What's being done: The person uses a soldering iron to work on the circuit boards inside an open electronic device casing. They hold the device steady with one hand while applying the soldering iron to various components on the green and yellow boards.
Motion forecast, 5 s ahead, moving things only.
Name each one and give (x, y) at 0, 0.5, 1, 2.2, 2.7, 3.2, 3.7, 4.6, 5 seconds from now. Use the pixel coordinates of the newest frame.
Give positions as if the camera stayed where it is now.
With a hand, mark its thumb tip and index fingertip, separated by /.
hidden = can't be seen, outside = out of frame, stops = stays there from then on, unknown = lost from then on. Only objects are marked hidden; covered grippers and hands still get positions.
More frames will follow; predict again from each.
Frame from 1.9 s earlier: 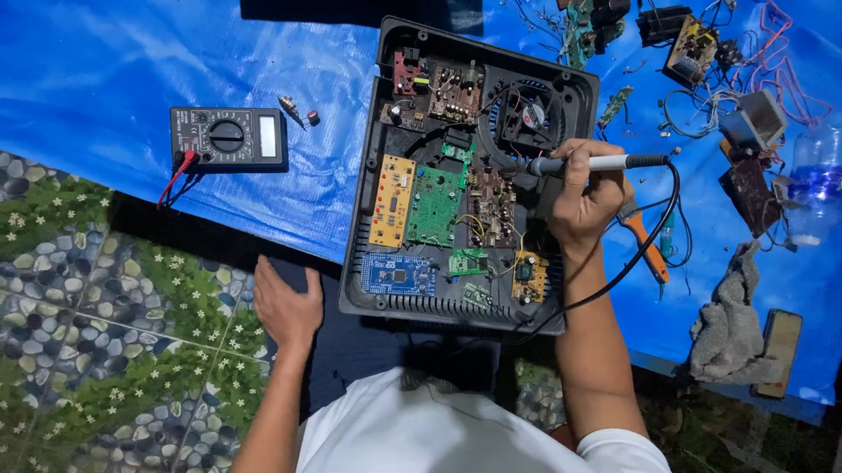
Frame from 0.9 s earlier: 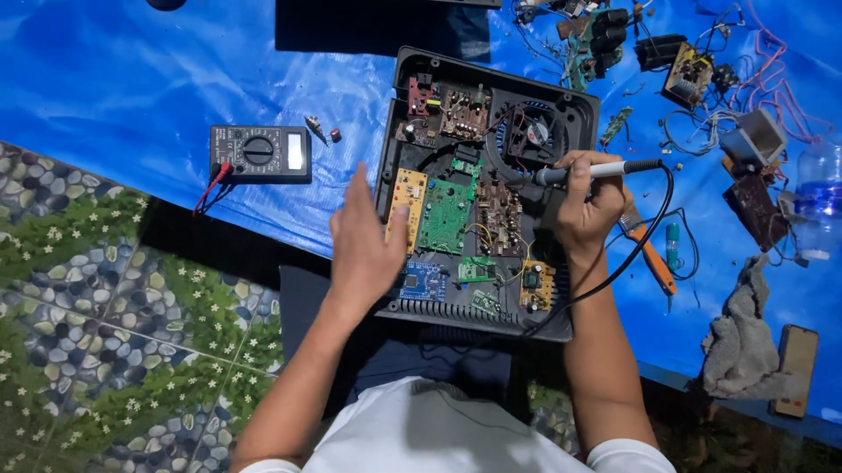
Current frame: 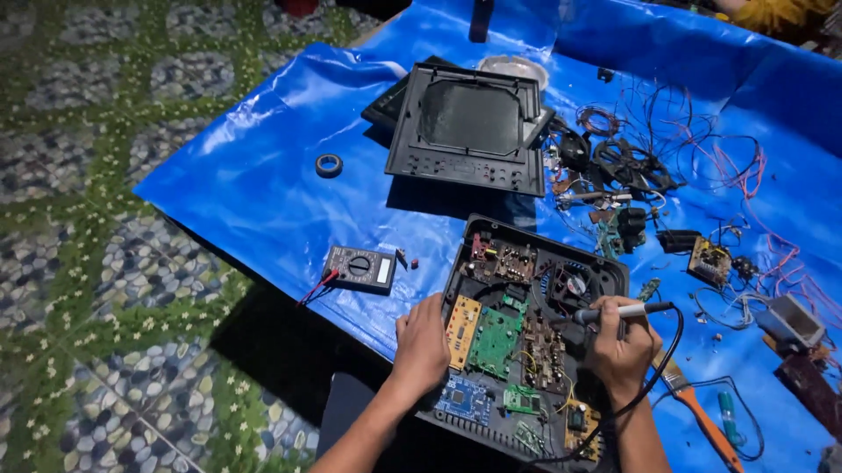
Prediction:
soldering iron with white and grey handle: (616, 311) (614, 307) (625, 314) (648, 316) stops
right hand: (613, 303)/(598, 308) (611, 296)/(602, 304) (618, 300)/(605, 310) (652, 305)/(636, 310) (640, 302)/(625, 308) stops

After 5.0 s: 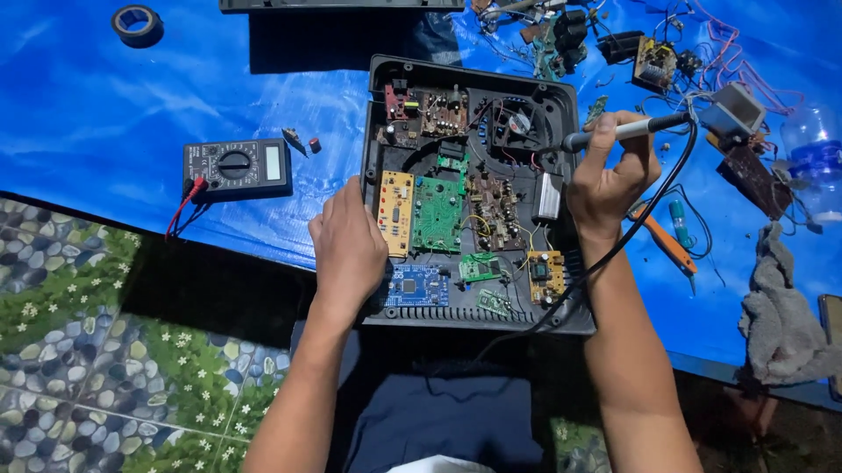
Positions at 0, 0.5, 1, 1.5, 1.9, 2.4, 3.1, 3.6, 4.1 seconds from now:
soldering iron with white and grey handle: (614, 133) (612, 133) (613, 133) (614, 134) (613, 133) (602, 143) (578, 142) stops
right hand: (614, 118)/(595, 128) (609, 118)/(593, 126) (613, 118)/(596, 125) (614, 117)/(596, 126) (614, 118)/(596, 127) (592, 124)/(571, 140) (568, 127)/(553, 143) stops

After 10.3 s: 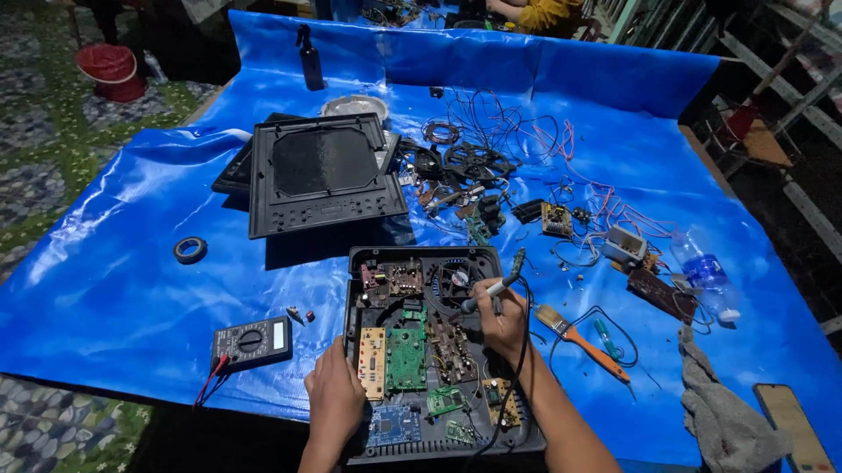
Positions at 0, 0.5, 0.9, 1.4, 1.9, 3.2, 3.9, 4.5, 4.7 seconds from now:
soldering iron with white and grey handle: (489, 292) (489, 290) (489, 292) (489, 293) (489, 293) (514, 285) stops
right hand: (480, 290)/(474, 293) (481, 289)/(476, 293) (481, 289)/(475, 294) (481, 289)/(475, 295) (480, 291)/(474, 295) (512, 275)/(502, 282) stops

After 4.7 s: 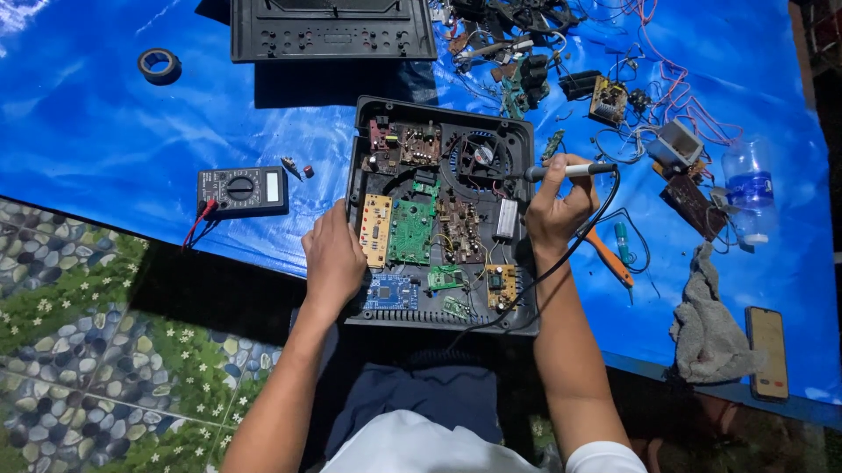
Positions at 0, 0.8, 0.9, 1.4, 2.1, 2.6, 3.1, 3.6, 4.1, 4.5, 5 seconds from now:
soldering iron with white and grey handle: (563, 171) (565, 172) (564, 171) (566, 172) (564, 171) (564, 172) (565, 173) (565, 174) (525, 182) (504, 191) (506, 191)
right hand: (567, 159)/(549, 168) (567, 158)/(549, 166) (566, 159)/(548, 165) (567, 158)/(549, 164) (567, 159)/(551, 166) (566, 158)/(550, 165) (567, 161)/(550, 166) (565, 160)/(549, 167) (513, 172)/(506, 183) (489, 183)/(487, 193) (494, 181)/(491, 191)

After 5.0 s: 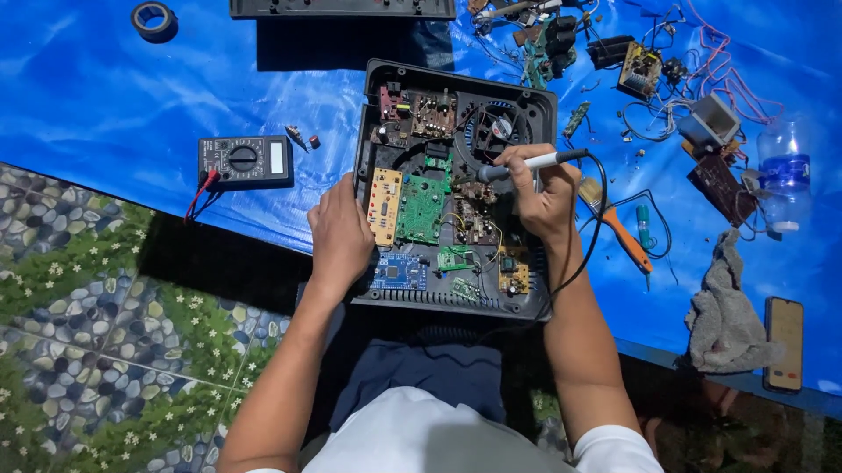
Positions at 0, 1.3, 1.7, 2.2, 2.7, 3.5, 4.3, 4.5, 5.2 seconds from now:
soldering iron with white and grey handle: (525, 166) (522, 169) (522, 168) (520, 170) (520, 172) (519, 170) (535, 170) (549, 170) (538, 180)
left hand: (354, 205)/(352, 178) (365, 227)/(401, 203) (370, 231)/(408, 201) (374, 220)/(405, 203) (376, 219)/(402, 203) (380, 214)/(404, 205) (367, 207)/(380, 169) (356, 201)/(347, 159) (354, 219)/(349, 167)
right hand: (512, 155)/(508, 166) (510, 159)/(505, 171) (510, 159)/(507, 171) (508, 163)/(505, 172) (508, 163)/(504, 175) (506, 163)/(505, 174) (522, 159)/(516, 173) (538, 157)/(530, 173) (521, 172)/(517, 189)

